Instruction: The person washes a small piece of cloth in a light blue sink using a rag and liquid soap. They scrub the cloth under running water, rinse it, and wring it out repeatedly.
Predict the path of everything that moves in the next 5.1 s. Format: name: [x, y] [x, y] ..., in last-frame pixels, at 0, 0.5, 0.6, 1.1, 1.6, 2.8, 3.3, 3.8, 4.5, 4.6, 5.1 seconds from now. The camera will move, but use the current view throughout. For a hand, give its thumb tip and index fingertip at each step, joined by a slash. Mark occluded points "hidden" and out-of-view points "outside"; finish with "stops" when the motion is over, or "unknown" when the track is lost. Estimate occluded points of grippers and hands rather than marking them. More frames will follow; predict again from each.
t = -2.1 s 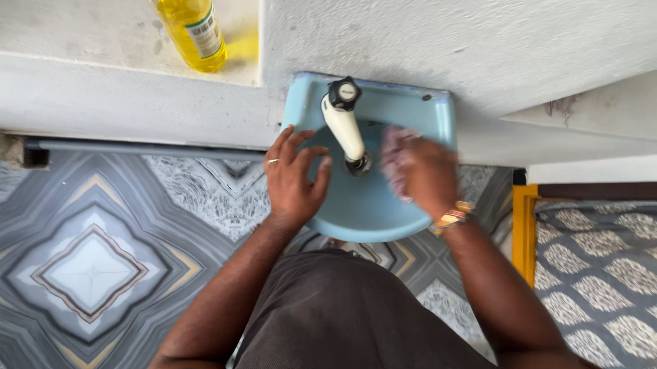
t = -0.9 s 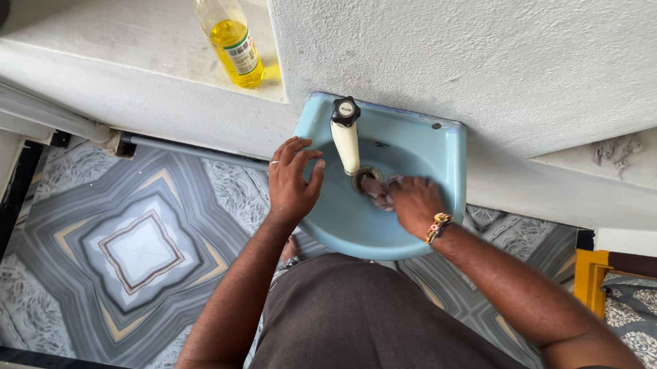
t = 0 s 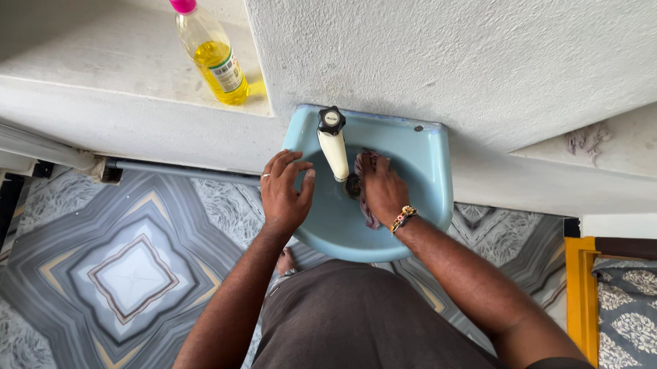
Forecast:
pink patterned cloth rag: [366, 188] [380, 207] [378, 202] [387, 204] [388, 199] [372, 189] [377, 196] [366, 191] [346, 191] [348, 190] [367, 198]
right hand: [368, 176]/[367, 157] [385, 183]/[378, 164] [381, 176]/[375, 155] [390, 184]/[376, 161] [392, 186]/[380, 160] [373, 181]/[355, 156] [377, 191]/[366, 159] [371, 180]/[364, 154] [359, 172]/[359, 150] [362, 172]/[360, 150] [378, 182]/[364, 157]

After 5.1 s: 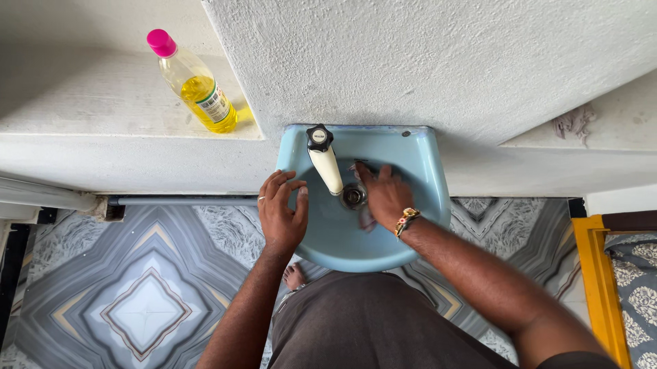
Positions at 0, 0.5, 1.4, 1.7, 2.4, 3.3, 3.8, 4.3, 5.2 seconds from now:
pink patterned cloth rag: [368, 205] [369, 206] [368, 187] [354, 188] [354, 177] [376, 192] [376, 191] [372, 194] [371, 194]
right hand: [376, 189]/[359, 166] [370, 212]/[362, 192] [358, 192]/[361, 165] [347, 189]/[357, 162] [357, 184]/[350, 171] [364, 182]/[360, 163] [357, 187]/[359, 164] [360, 194]/[360, 169] [352, 192]/[360, 163]

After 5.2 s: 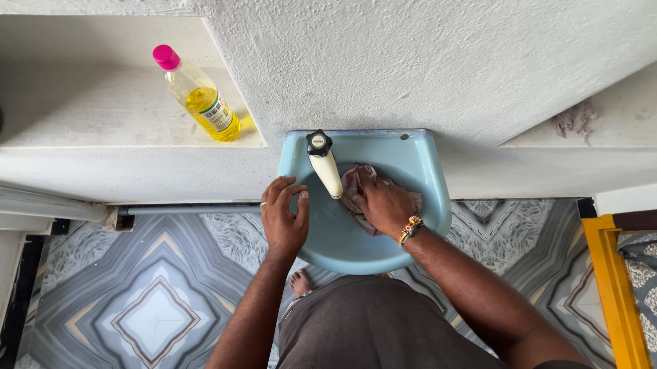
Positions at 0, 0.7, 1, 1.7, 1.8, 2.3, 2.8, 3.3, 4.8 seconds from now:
pink patterned cloth rag: [372, 197] [369, 198] [370, 196] [371, 196] [373, 195] [375, 194] [398, 193] [370, 215] [372, 219]
right hand: [353, 195]/[360, 167] [362, 200]/[364, 174] [363, 201]/[362, 167] [358, 201]/[362, 171] [359, 200]/[351, 176] [395, 199]/[393, 189] [412, 181]/[413, 165] [369, 196]/[367, 188] [372, 199]/[360, 189]

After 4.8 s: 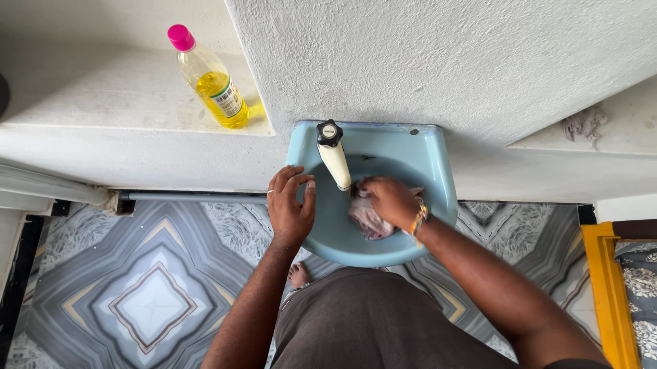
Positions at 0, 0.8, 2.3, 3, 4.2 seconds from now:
pink patterned cloth rag: [375, 212] [378, 207] [393, 160] [389, 164] [390, 164]
right hand: [376, 192]/[364, 182] [375, 198]/[373, 184] [386, 169]/[404, 137] [383, 171]/[397, 140] [364, 174]/[381, 142]

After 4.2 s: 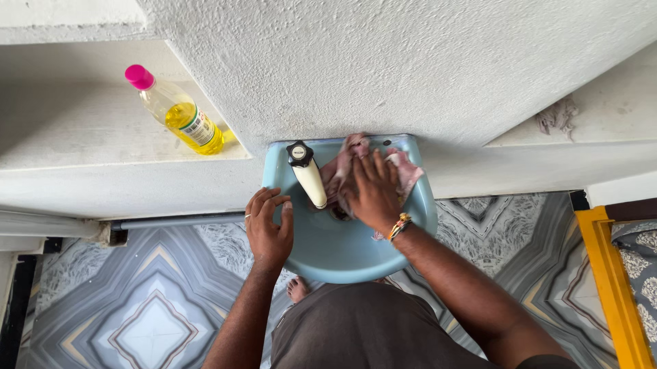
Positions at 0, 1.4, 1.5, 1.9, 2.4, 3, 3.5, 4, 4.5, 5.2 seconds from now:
pink patterned cloth rag: [368, 176] [371, 183] [375, 185] [382, 185] [380, 187] [380, 187] [356, 239] [349, 234] [317, 241] [332, 204]
right hand: [343, 189]/[357, 155] [361, 180]/[353, 159] [372, 183]/[358, 174] [382, 167]/[382, 146] [381, 174]/[382, 147] [379, 195]/[372, 167] [352, 249]/[341, 239] [344, 223]/[340, 231] [317, 253]/[318, 244] [334, 211]/[327, 190]

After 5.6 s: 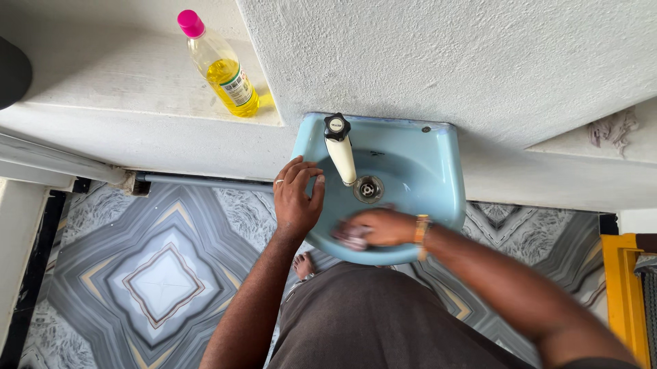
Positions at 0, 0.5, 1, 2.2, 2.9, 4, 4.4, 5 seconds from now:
pink patterned cloth rag: [354, 234] [350, 218] [350, 228] [423, 159] [440, 148] [460, 127] [420, 255] [437, 137]
right hand: [362, 241]/[350, 234] [363, 214]/[348, 213] [345, 242]/[348, 236] [385, 177]/[369, 159] [436, 168]/[433, 155] [437, 153]/[453, 127] [454, 215]/[441, 207] [440, 163]/[442, 145]

